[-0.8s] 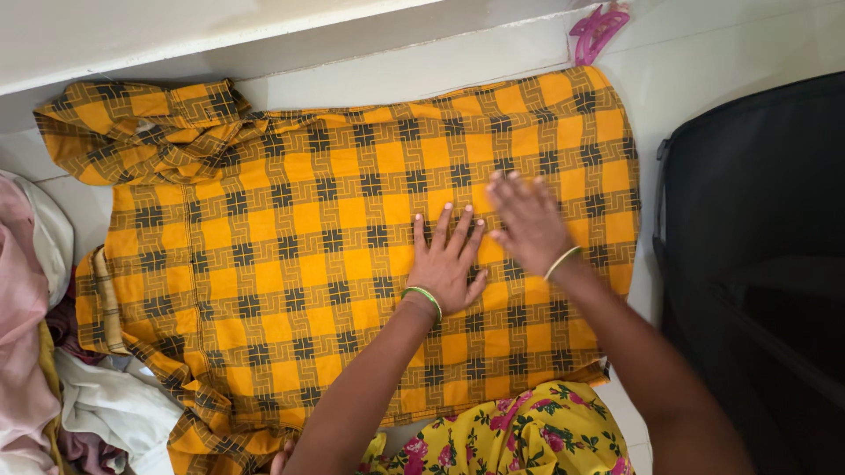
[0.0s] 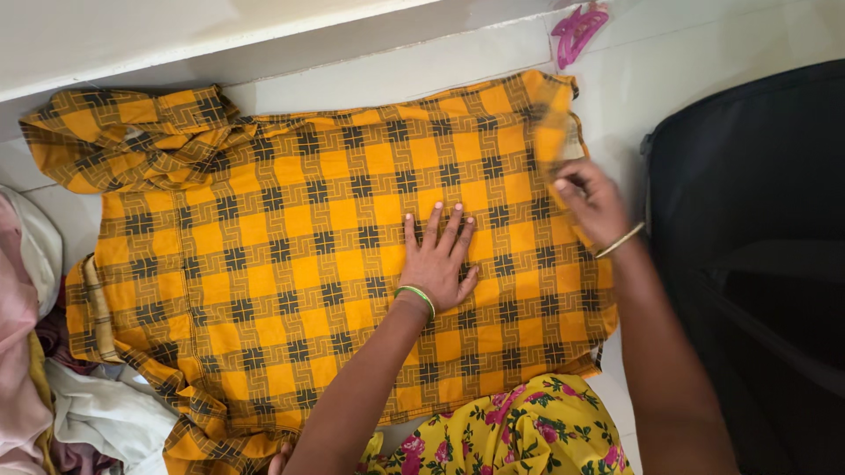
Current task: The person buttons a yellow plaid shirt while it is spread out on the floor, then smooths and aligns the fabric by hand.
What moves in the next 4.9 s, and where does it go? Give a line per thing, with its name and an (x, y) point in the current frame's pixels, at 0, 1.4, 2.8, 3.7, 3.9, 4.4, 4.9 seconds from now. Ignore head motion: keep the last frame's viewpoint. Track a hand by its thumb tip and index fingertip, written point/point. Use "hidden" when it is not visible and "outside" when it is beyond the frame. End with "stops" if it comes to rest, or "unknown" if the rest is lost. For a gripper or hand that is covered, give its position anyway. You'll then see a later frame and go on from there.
yellow plaid shirt: (354, 261) (365, 262) (356, 267) (368, 265) (359, 270) (369, 277) (362, 275)
left hand: (475, 268)/(468, 220) (212, 238)/(175, 210) (324, 236)/(311, 203) (310, 224)/(293, 185) (199, 258)/(169, 226) (365, 353)/(364, 311) (197, 404)/(182, 367)
right hand: (560, 180)/(564, 177) (630, 216)/(635, 201) (426, 249)/(419, 206) (468, 190)/(476, 146) (556, 174)/(584, 139) (404, 366)/(397, 307) (583, 321)/(600, 264)

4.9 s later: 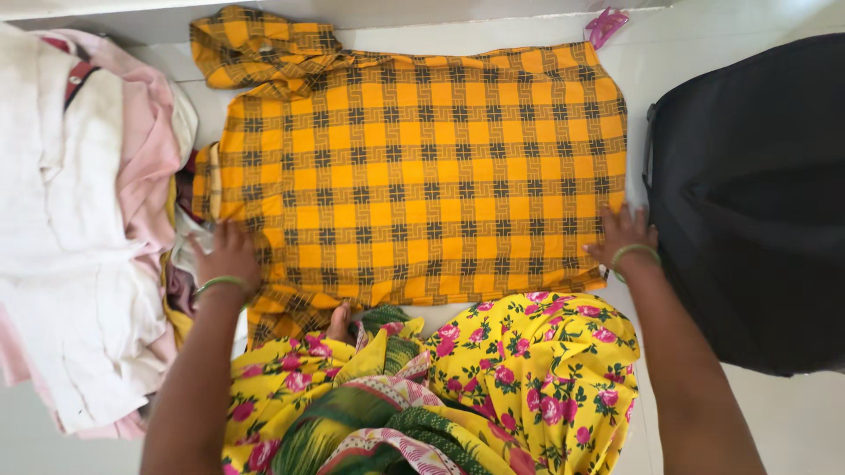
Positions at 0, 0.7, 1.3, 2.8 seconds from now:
left hand: (261, 261)/(255, 230) (314, 287)/(301, 256) (306, 285)/(293, 254) (292, 283)/(249, 262)
right hand: (580, 244)/(598, 199) (569, 275)/(577, 230) (547, 260)/(548, 228) (611, 251)/(618, 249)

